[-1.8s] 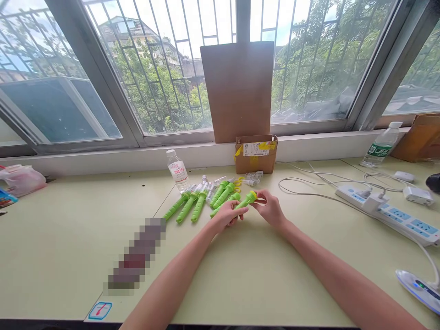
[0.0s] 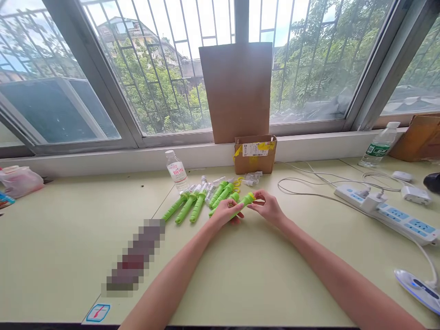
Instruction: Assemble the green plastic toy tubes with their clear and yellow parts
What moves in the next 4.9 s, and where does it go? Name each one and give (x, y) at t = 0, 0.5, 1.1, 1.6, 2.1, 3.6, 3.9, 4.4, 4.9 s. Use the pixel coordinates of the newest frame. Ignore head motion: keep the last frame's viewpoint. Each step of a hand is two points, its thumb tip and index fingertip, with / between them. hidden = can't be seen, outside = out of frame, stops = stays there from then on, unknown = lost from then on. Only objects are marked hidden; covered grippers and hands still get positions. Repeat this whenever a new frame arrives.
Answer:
right hand: (248, 205)/(254, 199) (249, 205)/(254, 201) (249, 204)/(255, 203) (249, 206)/(255, 202) (248, 205)/(255, 201) (248, 204)/(253, 202) (250, 204)/(253, 200) (251, 206)/(257, 202) (257, 200)/(258, 200)

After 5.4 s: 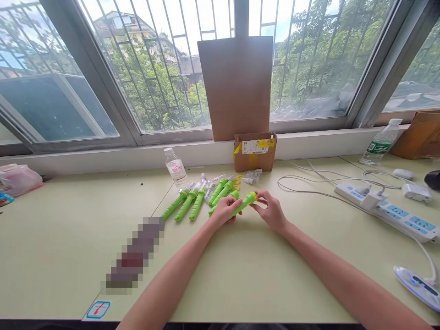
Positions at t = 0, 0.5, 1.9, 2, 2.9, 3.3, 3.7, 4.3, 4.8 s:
left hand: (244, 199)/(240, 209) (250, 207)/(242, 203) (249, 210)/(240, 206) (248, 210)/(239, 207) (246, 204)/(241, 211) (246, 202)/(242, 214) (249, 209)/(242, 207) (248, 206)/(242, 211) (246, 203)/(242, 212)

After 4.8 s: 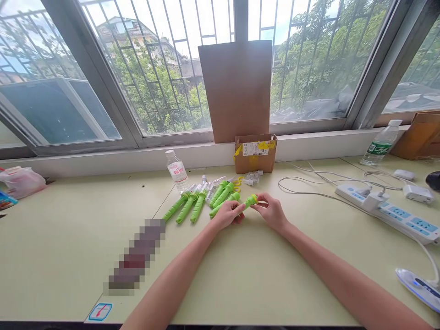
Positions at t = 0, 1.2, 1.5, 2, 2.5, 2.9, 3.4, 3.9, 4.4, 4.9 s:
left hand: (246, 205)/(243, 213) (247, 206)/(241, 212) (246, 205)/(243, 213) (249, 213)/(241, 209) (248, 209)/(242, 212) (247, 206)/(245, 214) (248, 213)/(241, 210) (248, 208)/(243, 214) stops

